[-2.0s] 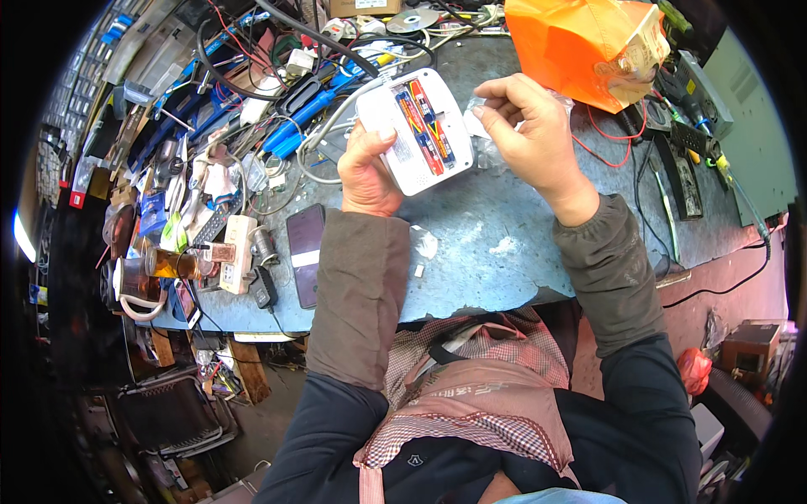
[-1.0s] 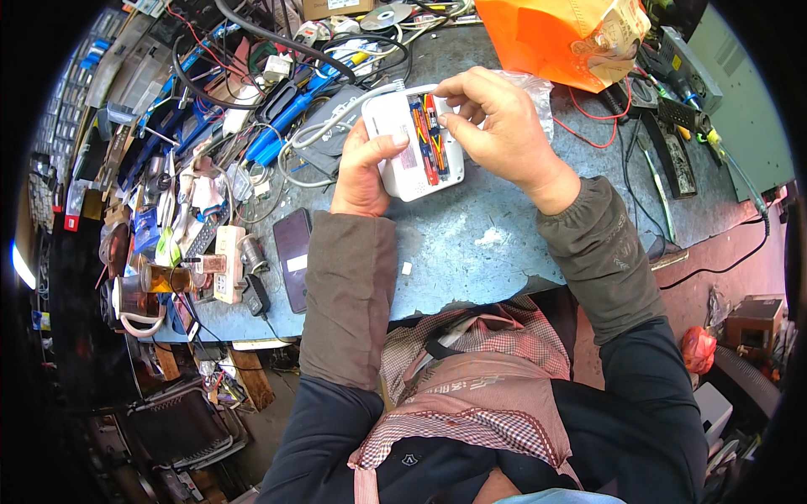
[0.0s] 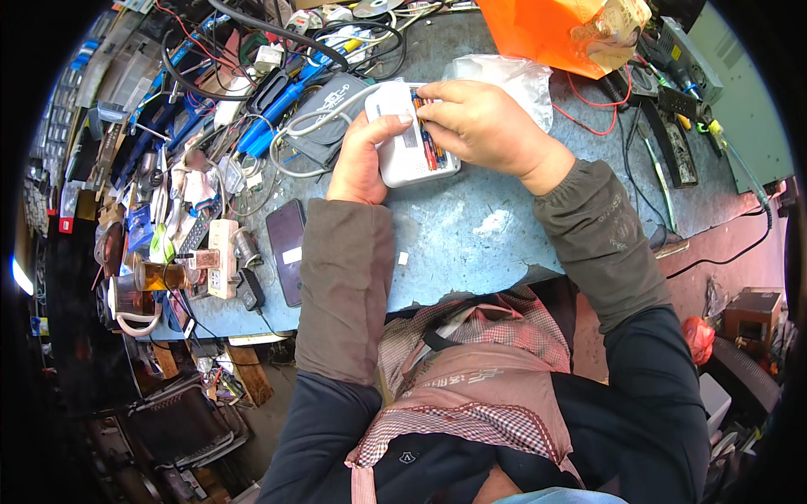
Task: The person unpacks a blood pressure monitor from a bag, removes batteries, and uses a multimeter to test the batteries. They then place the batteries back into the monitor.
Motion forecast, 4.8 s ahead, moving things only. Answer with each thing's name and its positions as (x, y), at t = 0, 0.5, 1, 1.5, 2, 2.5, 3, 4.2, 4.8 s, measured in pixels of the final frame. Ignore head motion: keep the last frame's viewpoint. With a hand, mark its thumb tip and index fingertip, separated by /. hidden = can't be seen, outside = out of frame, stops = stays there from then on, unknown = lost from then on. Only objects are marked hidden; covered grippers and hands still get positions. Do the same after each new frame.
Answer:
white blood pressure monitor: (411, 134) (406, 132) (395, 134) (390, 130) (394, 130) (399, 129) (399, 130) stops
bunch of red and blue AA batteries: (429, 141) (424, 135) (410, 114) (402, 114) (417, 130) (447, 120) (444, 120) (455, 112) (459, 109)
left hand: (402, 120)/(407, 98) (395, 115)/(403, 99) (389, 113)/(400, 103) (379, 109)/(390, 98) (385, 114)/(391, 95) (387, 115)/(395, 93) (387, 114)/(390, 95) (399, 123)/(399, 94) (402, 128)/(401, 94)
right hand: (431, 127)/(425, 114) (425, 131)/(422, 118) (433, 160)/(420, 146) (424, 155)/(414, 138) (423, 155)/(402, 116) (441, 90)/(428, 83) (435, 136)/(424, 119) (437, 118)/(431, 103) (443, 118)/(431, 92)

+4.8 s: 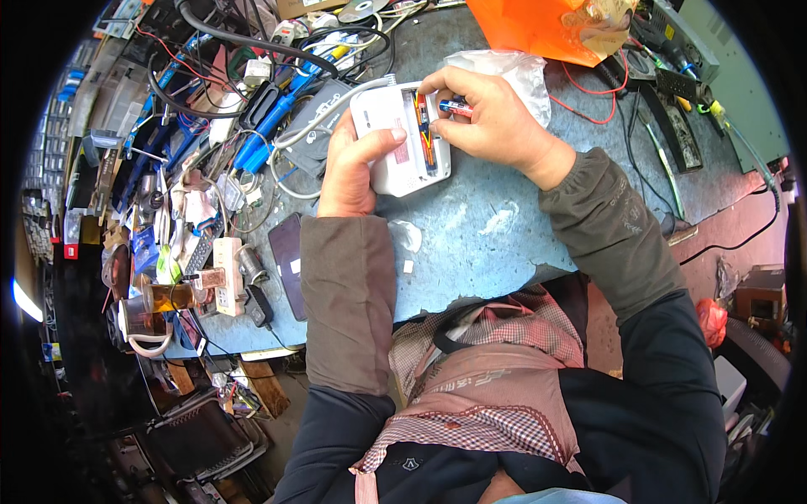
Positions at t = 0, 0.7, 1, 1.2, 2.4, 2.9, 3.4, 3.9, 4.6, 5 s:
white blood pressure monitor: (400, 139) (403, 143) (404, 143) (404, 141) (393, 133) (346, 132) (352, 106) (362, 94) (367, 110) (367, 110)
bunch of red and blue AA batteries: (454, 108) (458, 98) (451, 103) (441, 108) (464, 54) (457, 97) (450, 134) (443, 159) (453, 158) (458, 157)
left hand: (396, 133)/(393, 98) (398, 135)/(397, 102) (399, 135)/(398, 101) (400, 134)/(399, 101) (378, 131)/(376, 96) (324, 115)/(326, 100) (338, 84)/(333, 87) (373, 106)/(352, 103) (424, 189)/(406, 145) (452, 179)/(430, 136)
right hand: (438, 119)/(424, 93) (432, 110)/(426, 100) (426, 117)/(424, 100) (422, 114)/(415, 80) (471, 46)/(466, 45) (485, 63)/(484, 60) (440, 128)/(428, 120) (434, 165)/(426, 159) (425, 179)/(418, 162) (536, 23)/outside

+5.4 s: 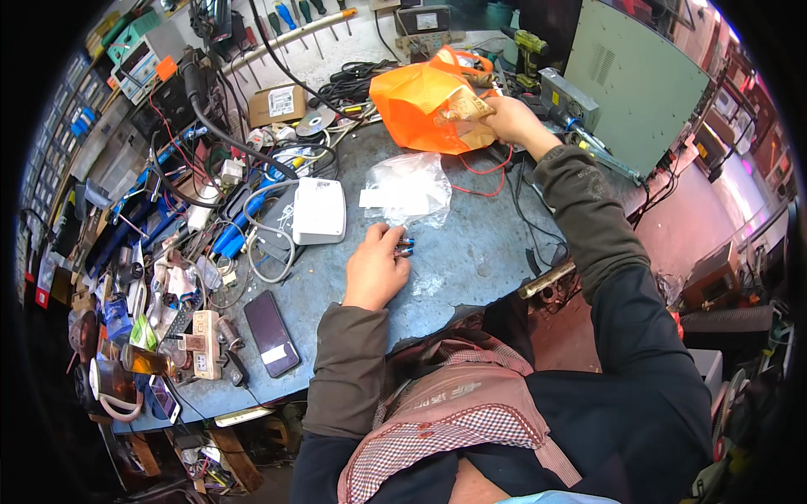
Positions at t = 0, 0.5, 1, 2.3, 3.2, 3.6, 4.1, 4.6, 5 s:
bunch of red and blue AA batteries: (403, 247) (413, 245) (410, 250) (390, 243) (385, 239) (375, 240) (366, 237) (380, 241) (390, 242)
orange tote bag: (432, 107) (349, 47) (337, 62) stops
red and black test leads: (487, 174) (487, 174) (487, 174) (487, 174) (487, 174) (487, 174) (487, 174) (487, 174) (524, 205)
black-handled hammer: hidden (460, 124) (460, 124) (455, 123) (565, 131) (625, 296) hidden hidden hidden
left hand: (400, 258)/(400, 229) (400, 256)/(400, 231) (400, 257)/(397, 231) (392, 252)/(389, 228) (391, 251)/(387, 226) (388, 252)/(383, 228) (383, 250)/(374, 225) (388, 254)/(384, 231) (386, 254)/(393, 240)
right hand: (487, 116)/(484, 100) (398, 46)/(402, 8) (503, 145)/(500, 133) (477, 149)/(479, 148) (563, 127)/(556, 121) (596, 326)/(590, 328) (522, 290)/(526, 279) (531, 245)/(526, 238) (511, 181)/(519, 181)

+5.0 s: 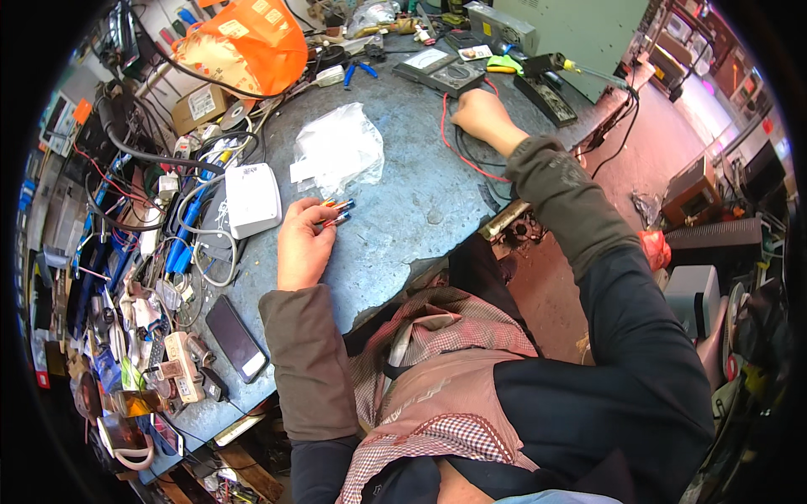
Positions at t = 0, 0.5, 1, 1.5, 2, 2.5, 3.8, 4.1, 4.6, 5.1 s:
dark gray analog multimeter: (440, 71) (440, 71) (440, 71) (440, 71) (440, 71) (440, 71) (440, 71) (440, 71) (423, 76) (504, 92)
red and black test leads: (469, 141) (479, 141) (492, 129) (482, 145) (361, 220) (383, 219) (405, 216) (414, 214) (393, 224) (396, 222)
slim pale green tool: (502, 141) (502, 141) (502, 141) (502, 141) (502, 141) (511, 83) (477, 70) (492, 62) hidden hidden
left hand: (328, 227)/(332, 210) (336, 228)/(336, 217) (337, 224)/(334, 214) (357, 217)/(350, 191) (321, 206)/(339, 210) (340, 206)/(352, 219) (350, 191)/(366, 203) (357, 192)/(370, 203) (339, 196)/(355, 206) (339, 177)/(358, 189)
right hand: (448, 119)/(458, 117) (472, 114)/(476, 119) (492, 91)/(498, 92) (437, 146)/(431, 127) (405, 220)/(397, 209) (525, 102)/(530, 95) (490, 71)/(486, 67) (493, 75)/(500, 74) (417, 93)/(444, 80) (527, 106)/(532, 92)

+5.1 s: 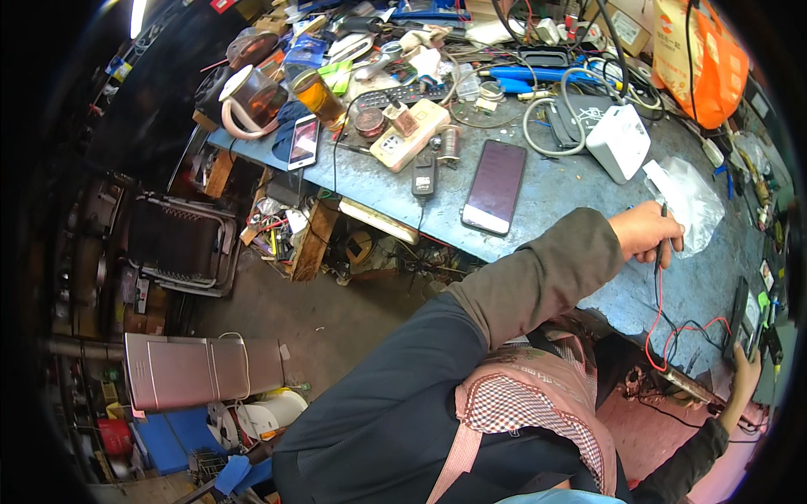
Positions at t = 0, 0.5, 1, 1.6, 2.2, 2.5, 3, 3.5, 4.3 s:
dark gray analog multimeter: (746, 319) (756, 307) (747, 340) (747, 340) (747, 340) (747, 340) (743, 321) (737, 324) (710, 368)
red and black test leads: (661, 296) (660, 301) (669, 312) (637, 353) (686, 334) (688, 356) (683, 317) (685, 319) (697, 361)
left hand: (680, 230)/(674, 250) (686, 254)/(677, 269) (680, 249)/(687, 260) (669, 249)/(663, 303) (650, 200)/(645, 205) (649, 200)/(643, 205) (647, 199)/(643, 203) (704, 295)/(703, 272) (687, 400)/(718, 364)
right hand: (742, 346)/(750, 343) (738, 278)/(753, 266) (696, 273)/(697, 269) (647, 322)/(662, 309) (734, 363)/(735, 362) (736, 368)/(744, 360) (734, 308)/(742, 331) (732, 327)/(739, 342) (679, 385)/(690, 364)

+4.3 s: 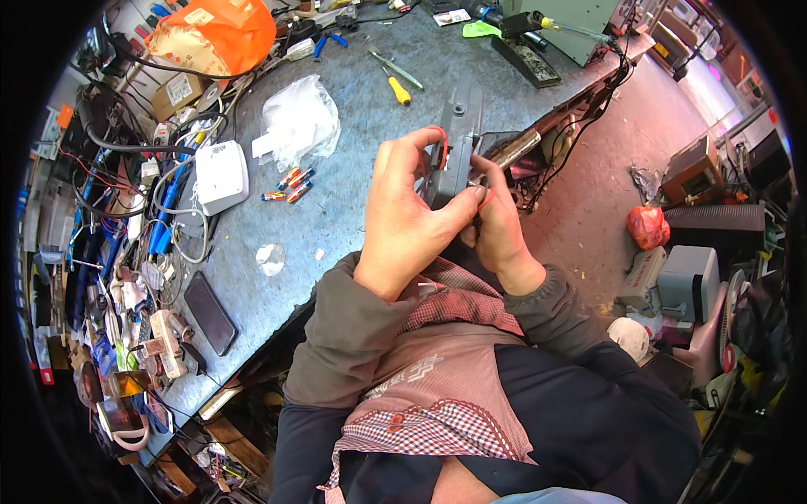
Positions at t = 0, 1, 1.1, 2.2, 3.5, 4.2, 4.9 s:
dark gray analog multimeter: (455, 145) (429, 140) (429, 141) (423, 158) (427, 160) (425, 154) (422, 149)
red and black test leads: (443, 161) (406, 194) (406, 194) (426, 225) (456, 230) (451, 233) (453, 224)
left hand: (473, 194)/(441, 139) (388, 205)/(365, 163) (390, 207)/(365, 166) (403, 233)/(396, 224) (417, 217)/(407, 196) (414, 209)/(403, 178) (412, 194)/(378, 143)
right hand: (472, 187)/(462, 161) (415, 165)/(416, 154) (416, 165)/(417, 153) (432, 206)/(426, 195) (441, 202)/(438, 199) (434, 209)/(433, 209) (435, 196)/(437, 198)

